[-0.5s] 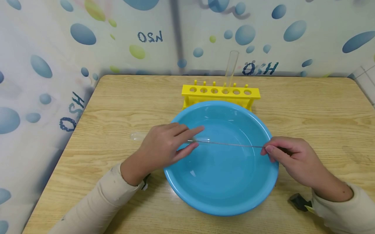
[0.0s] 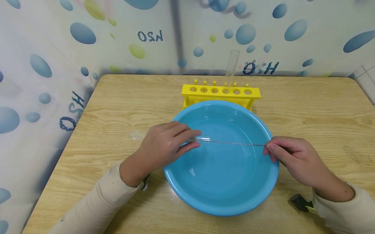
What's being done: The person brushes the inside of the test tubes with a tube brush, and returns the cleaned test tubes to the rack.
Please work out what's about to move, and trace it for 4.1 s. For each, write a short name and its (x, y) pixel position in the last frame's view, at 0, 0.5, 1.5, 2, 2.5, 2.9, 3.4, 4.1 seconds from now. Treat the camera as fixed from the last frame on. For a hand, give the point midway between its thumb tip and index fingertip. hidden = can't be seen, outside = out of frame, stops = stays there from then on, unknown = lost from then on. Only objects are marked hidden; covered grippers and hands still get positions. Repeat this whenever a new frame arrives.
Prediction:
wire-handled test tube brush: (220, 142) (219, 142) (219, 140) (220, 143) (221, 143) (228, 144) (227, 141) (227, 146)

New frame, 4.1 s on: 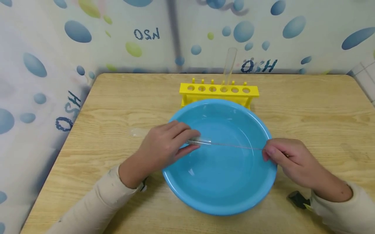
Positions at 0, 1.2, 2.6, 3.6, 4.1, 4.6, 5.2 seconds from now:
clear glass test tube: (171, 137) (172, 136) (174, 137) (182, 150) (190, 144) stops
wire-handled test tube brush: (225, 145) (234, 139) (237, 138) (225, 151) (221, 146) (220, 142) (215, 144)
left hand: (195, 141) (194, 138) (194, 140) (208, 151) (213, 148) (211, 144) (213, 147)
right hand: (265, 153) (278, 149) (280, 146) (276, 162) (276, 155) (278, 147) (264, 151)

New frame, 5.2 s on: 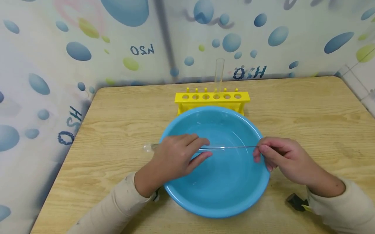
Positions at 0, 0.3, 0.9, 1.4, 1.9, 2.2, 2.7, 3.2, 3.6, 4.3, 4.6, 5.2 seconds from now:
clear glass test tube: (185, 148) (185, 149) (185, 149) (187, 151) (187, 151) (186, 150) (183, 145) (179, 142) (177, 140) (171, 145) stops
left hand: (207, 151) (208, 152) (208, 152) (209, 156) (208, 156) (207, 155) (204, 150) (201, 146) (199, 144) (192, 148) (191, 152) (190, 151)
right hand: (256, 152) (252, 152) (252, 152) (248, 162) (252, 159) (253, 158) (256, 155) (259, 154) (262, 153) (254, 158) stops

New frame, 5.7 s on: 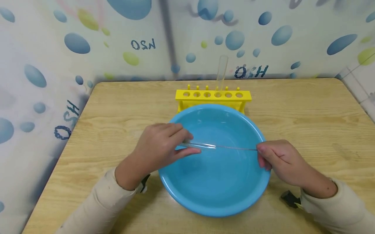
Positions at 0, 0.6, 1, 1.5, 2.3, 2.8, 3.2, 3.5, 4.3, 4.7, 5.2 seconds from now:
wire-handled test tube brush: (209, 146) (210, 146) (213, 143) (212, 145) (202, 146) stops
right hand: (258, 156) (260, 156) (263, 154) (263, 155) (248, 160) (252, 157) (249, 155) stops

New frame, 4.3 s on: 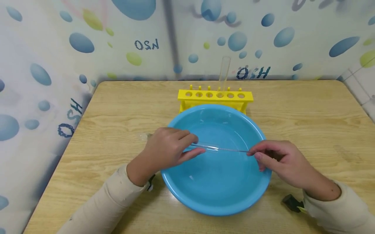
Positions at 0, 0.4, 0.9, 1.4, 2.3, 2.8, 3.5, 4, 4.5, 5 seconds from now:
right hand: (249, 154) (249, 154) (249, 154) (250, 154) (249, 153) (247, 155) (244, 154) (245, 155) (245, 150) (244, 149)

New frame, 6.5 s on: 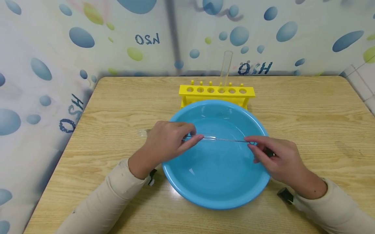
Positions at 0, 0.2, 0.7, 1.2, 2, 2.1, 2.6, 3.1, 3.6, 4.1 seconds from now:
right hand: (245, 146) (246, 146) (246, 146) (248, 147) (249, 146) (248, 146) (248, 151) (246, 156) (246, 153) (249, 151)

